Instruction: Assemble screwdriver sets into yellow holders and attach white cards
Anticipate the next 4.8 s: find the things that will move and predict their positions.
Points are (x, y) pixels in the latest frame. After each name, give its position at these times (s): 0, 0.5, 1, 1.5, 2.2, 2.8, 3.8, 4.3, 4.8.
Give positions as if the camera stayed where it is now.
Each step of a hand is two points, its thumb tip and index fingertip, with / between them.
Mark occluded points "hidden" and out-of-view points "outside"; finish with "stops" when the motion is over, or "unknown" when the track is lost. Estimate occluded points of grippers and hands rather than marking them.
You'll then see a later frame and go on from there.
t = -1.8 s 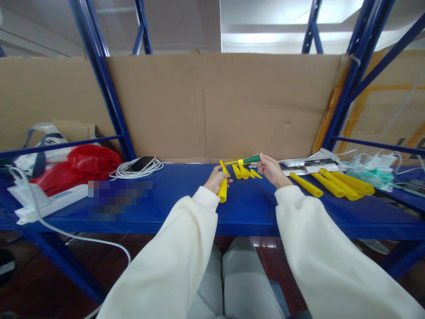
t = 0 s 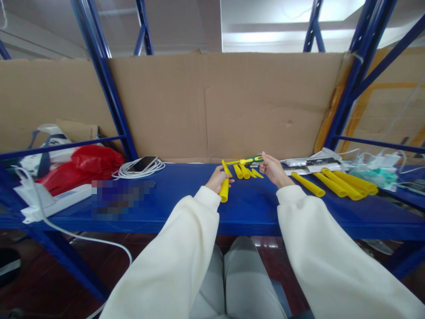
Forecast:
green and yellow screwdriver: (247, 160) (247, 161) (248, 163) (246, 160) (247, 160) (246, 170) (243, 181) stops
yellow scraper: (225, 183) (225, 184) (225, 184) (225, 184) (225, 183) (224, 182) (235, 178) stops
left hand: (230, 175)/(225, 165) (230, 176)/(225, 165) (230, 176)/(225, 165) (229, 176)/(224, 165) (229, 176)/(225, 165) (227, 172)/(221, 162) (240, 172)/(236, 163) (245, 172)/(242, 163) (240, 175)/(242, 173)
right hand: (258, 149)/(262, 158) (257, 150)/(262, 158) (259, 151)/(263, 159) (257, 152)/(260, 157) (258, 151)/(260, 158) (255, 157)/(257, 161) (258, 172)/(258, 175) (263, 173)/(260, 177) (266, 166)/(267, 161)

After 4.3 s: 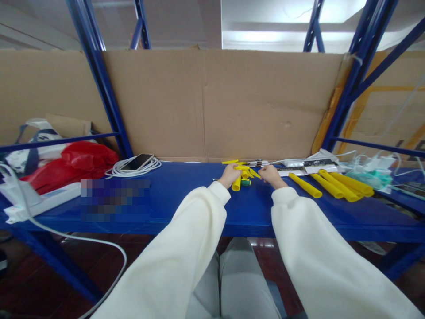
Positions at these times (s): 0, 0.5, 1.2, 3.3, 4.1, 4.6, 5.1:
yellow scraper: (236, 178) (235, 177) (234, 180) (206, 166) (231, 183) (235, 186) (240, 187)
white and black card: (259, 164) (259, 164) (257, 162) (232, 164) (225, 168) (227, 165) (230, 162)
left hand: (242, 173)/(240, 163) (237, 176)/(240, 173) (237, 176)/(237, 174) (202, 162)/(201, 159) (222, 159)/(223, 159) (223, 158)/(228, 156) (223, 161)/(220, 164)
right hand: (260, 173)/(258, 178) (263, 166)/(265, 162) (263, 160)/(266, 158) (234, 173)/(240, 166) (232, 173)/(239, 171) (233, 168)/(241, 168) (238, 165)/(247, 165)

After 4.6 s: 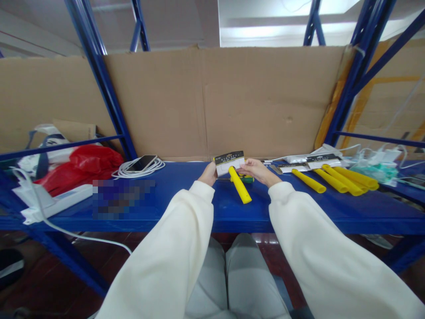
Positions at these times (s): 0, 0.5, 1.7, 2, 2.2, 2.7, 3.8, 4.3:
yellow scraper: (238, 183) (243, 184) (239, 184) (240, 183) (242, 184) (277, 170) (308, 178) (308, 178)
white and black card: (230, 163) (233, 160) (229, 164) (227, 164) (226, 163) (254, 151) (294, 163) (294, 163)
left hand: (225, 156)/(230, 154) (226, 159)/(223, 162) (218, 164)/(217, 160) (218, 162)/(217, 159) (217, 161)/(217, 159) (222, 161)/(219, 157) (220, 165)/(221, 161) (220, 166)/(221, 161)
right hand: (236, 165)/(244, 165) (241, 162)/(249, 162) (240, 164)/(242, 162) (232, 170)/(231, 167) (230, 176)/(229, 168) (263, 164)/(256, 158) (268, 166)/(263, 166) (237, 173)/(237, 170)

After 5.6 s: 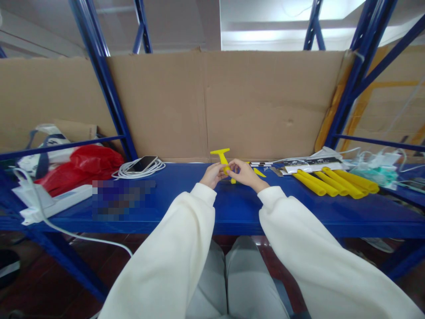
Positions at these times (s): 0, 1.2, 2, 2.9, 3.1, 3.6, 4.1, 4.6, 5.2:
yellow scraper: (224, 161) (230, 161) (217, 172) stops
metal scraper blade: hidden hidden hidden hidden hidden hidden (273, 170) (263, 155) (237, 164)
left hand: (227, 165)/(227, 162) (220, 172)/(224, 165) (227, 171)/(229, 167) stops
right hand: (228, 170)/(228, 168) (247, 160)/(248, 155) (235, 169)/(233, 163) (277, 173)/(276, 170) (280, 172)/(279, 169) (280, 173)/(282, 170) (280, 172)/(281, 170) (266, 161)/(266, 163) (238, 170)/(242, 173)

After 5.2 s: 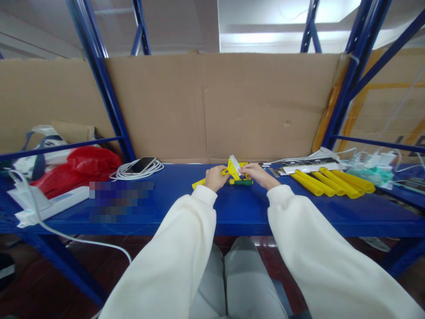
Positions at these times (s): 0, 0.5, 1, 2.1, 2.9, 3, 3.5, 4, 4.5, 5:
metal scraper blade: (236, 165) (234, 165) (235, 165) (238, 172) (239, 173) (239, 173) (239, 174) (239, 176) hidden hidden
small yellow clamp plate: hidden hidden hidden (257, 173) (257, 168) (258, 165) (254, 169) (241, 168) (238, 173) (236, 173)
left hand: (227, 174)/(228, 168) (226, 173)/(228, 165) (226, 174)/(235, 166) (230, 178)/(237, 170) (231, 178)/(237, 169) (231, 179)/(237, 169) (231, 179)/(238, 169) (232, 180)/(233, 162) (233, 180)/(233, 160) (231, 177)/(236, 160)
right hand: (237, 171)/(241, 174) (234, 173)/(240, 176) (235, 173)/(238, 176) (257, 174)/(259, 173) (261, 168)/(260, 168) (261, 162)/(260, 163) (253, 167)/(251, 165) (238, 166)/(241, 168) (233, 171)/(243, 170) (236, 165)/(241, 163)

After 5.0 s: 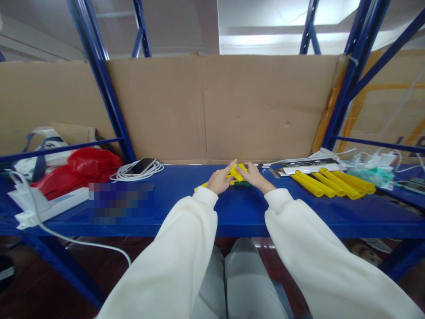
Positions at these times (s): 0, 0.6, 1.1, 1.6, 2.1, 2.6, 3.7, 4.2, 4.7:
metal scraper blade: hidden (240, 171) (243, 175) (244, 176) (244, 178) hidden hidden hidden hidden
left hand: (231, 178)/(236, 161) (230, 177)/(236, 168) (234, 182)/(238, 175) (235, 183)/(239, 176) (235, 183)/(239, 178) (234, 183)/(240, 180) (232, 175)/(237, 170) (231, 175)/(234, 165) (231, 176)/(237, 169)
right hand: (236, 166)/(241, 164) (268, 167)/(265, 161) (267, 174)/(262, 170) (263, 174)/(261, 175) (245, 168)/(244, 170) (239, 171)/(238, 173) (236, 167)/(238, 170) stops

